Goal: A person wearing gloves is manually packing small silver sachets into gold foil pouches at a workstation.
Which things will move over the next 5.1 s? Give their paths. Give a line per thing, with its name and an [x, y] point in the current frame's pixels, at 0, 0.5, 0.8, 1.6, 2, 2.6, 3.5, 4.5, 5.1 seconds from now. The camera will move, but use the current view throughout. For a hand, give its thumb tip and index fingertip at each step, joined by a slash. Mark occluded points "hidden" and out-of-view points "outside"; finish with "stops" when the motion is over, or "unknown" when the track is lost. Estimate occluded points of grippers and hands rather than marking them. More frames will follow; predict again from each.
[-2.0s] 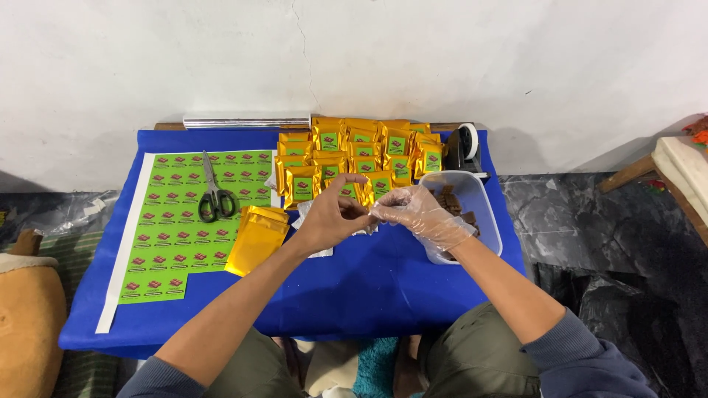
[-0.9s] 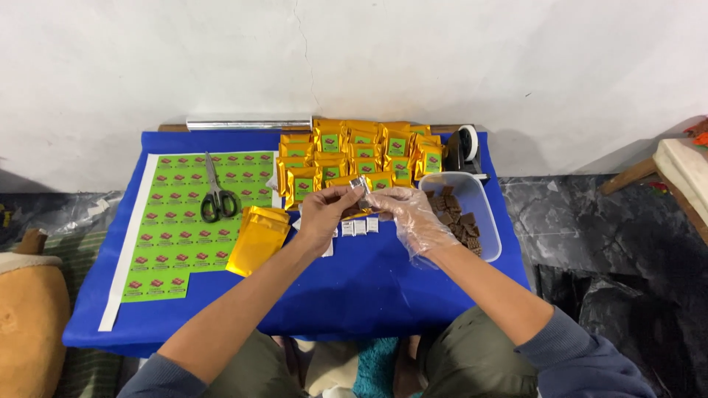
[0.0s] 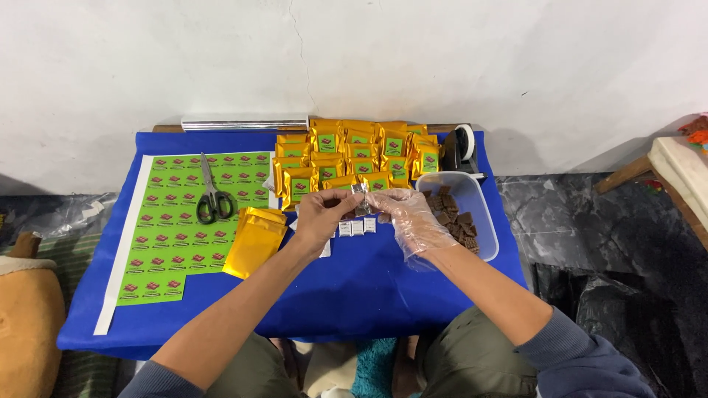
small silver foil-wrapped chocolate: [361, 195] [358, 194] [364, 199] [359, 195] [364, 198] [364, 202] [362, 199] [363, 202] [367, 209]
right hand: [370, 198]/[368, 199] [368, 207]/[368, 206] [373, 199]/[372, 201] [366, 211]/[365, 210] [363, 214]/[363, 216] [361, 218]/[364, 221] [361, 219]/[357, 217] [366, 227]/[364, 223] [376, 210]/[377, 206]

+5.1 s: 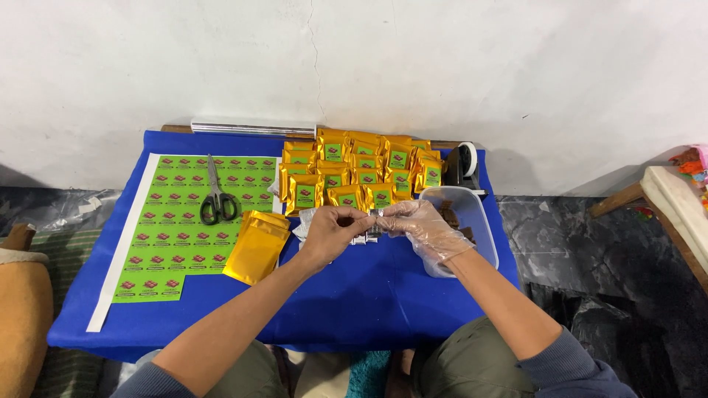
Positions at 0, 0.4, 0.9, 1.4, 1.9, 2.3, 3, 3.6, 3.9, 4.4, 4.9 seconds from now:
small silver foil-wrapped chocolate: [374, 220] [374, 217] [375, 221] [378, 228] [380, 230] [379, 228] [383, 234] stops
left hand: [371, 221]/[371, 224] [375, 225]/[373, 226] [375, 227]/[373, 229] [378, 232]/[377, 233] [378, 234]/[377, 234] [379, 232]/[376, 234] [383, 238]/[380, 240] stops

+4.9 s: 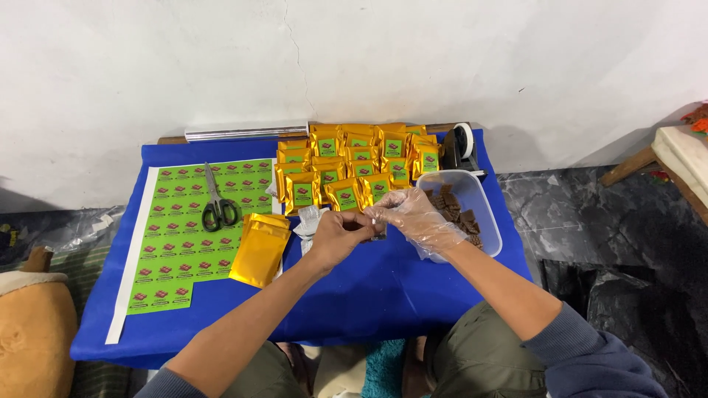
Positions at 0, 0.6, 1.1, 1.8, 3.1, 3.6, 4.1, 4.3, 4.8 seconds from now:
small silver foil-wrapped chocolate: [377, 224] [374, 221] [371, 217] [368, 212] [364, 210] [363, 207] [365, 205] [366, 205] [368, 212]
left hand: [379, 228]/[375, 231] [374, 224]/[372, 229] [370, 221]/[370, 220] [368, 217]/[367, 220] [365, 215]/[364, 218] [362, 212]/[364, 212] [361, 211]/[364, 213] [362, 212]/[365, 214] [366, 219]/[366, 220]

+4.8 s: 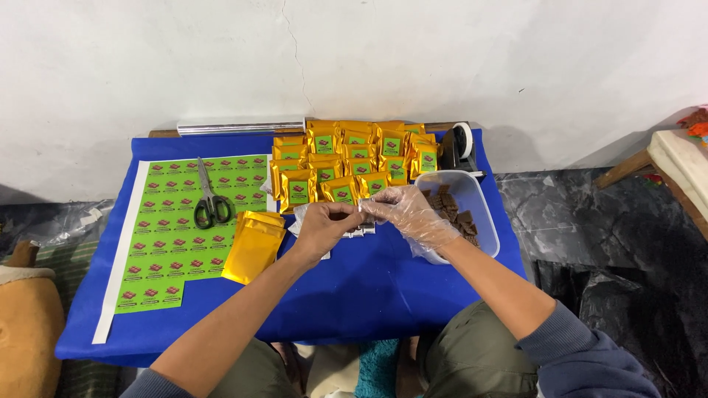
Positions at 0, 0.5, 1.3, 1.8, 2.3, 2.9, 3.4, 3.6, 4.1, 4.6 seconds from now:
left hand: [362, 218]/[362, 219] [365, 222]/[365, 222] [358, 212]/[360, 213] [356, 209]/[360, 211] [358, 212]/[358, 213] [352, 207]/[350, 206] [352, 207]/[351, 202] [356, 209]/[353, 206] [362, 217]/[357, 216] [366, 224]/[362, 209]
right hand: [366, 209]/[366, 208] [367, 212]/[367, 211] [369, 218]/[364, 209] [364, 216]/[362, 208] [362, 220]/[359, 212] [364, 217]/[357, 196] [368, 203]/[365, 189] [367, 202]/[366, 189] [370, 197]/[367, 189] [363, 207]/[363, 201]

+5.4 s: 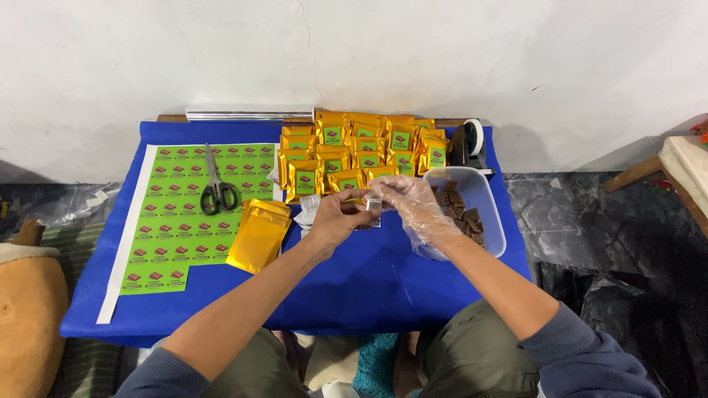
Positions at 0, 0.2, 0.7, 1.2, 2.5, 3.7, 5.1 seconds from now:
left hand: [376, 215]/[372, 196] [373, 211]/[370, 198] [372, 209]/[370, 203] [371, 210]/[367, 195] [365, 198]/[368, 194] [364, 197]/[366, 201] [359, 190]/[360, 193]
right hand: [377, 188]/[374, 186] [382, 184]/[373, 186] [377, 188]/[371, 187] [375, 190]/[364, 191] [373, 194]/[373, 193] [373, 192]/[369, 196] [364, 210]/[369, 214]

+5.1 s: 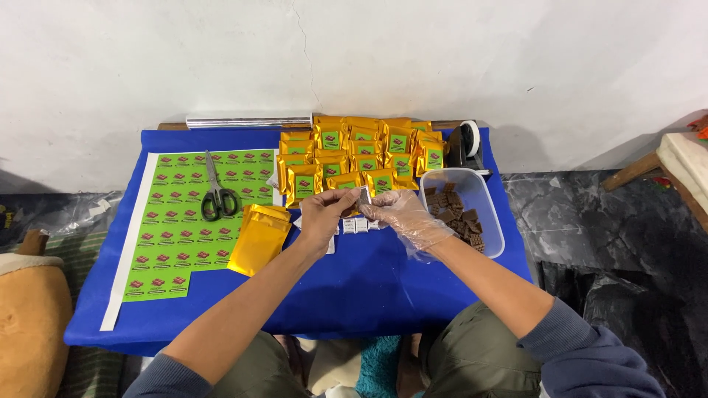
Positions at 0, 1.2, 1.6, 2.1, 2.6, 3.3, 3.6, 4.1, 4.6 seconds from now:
left hand: [356, 192]/[358, 195] [359, 203]/[358, 191] [370, 211]/[366, 192] [376, 214]/[369, 188] [372, 211]/[366, 184] [371, 210]/[368, 184] [369, 207]/[369, 191] [362, 199]/[365, 196] [356, 196]/[359, 196]
right hand: [361, 212]/[367, 216] [376, 199]/[376, 197] [375, 196]/[374, 196] [370, 202]/[369, 204] [382, 178]/[366, 197] [375, 187]/[360, 200] [371, 196]/[364, 202] [370, 193]/[368, 197] [380, 183]/[373, 198]

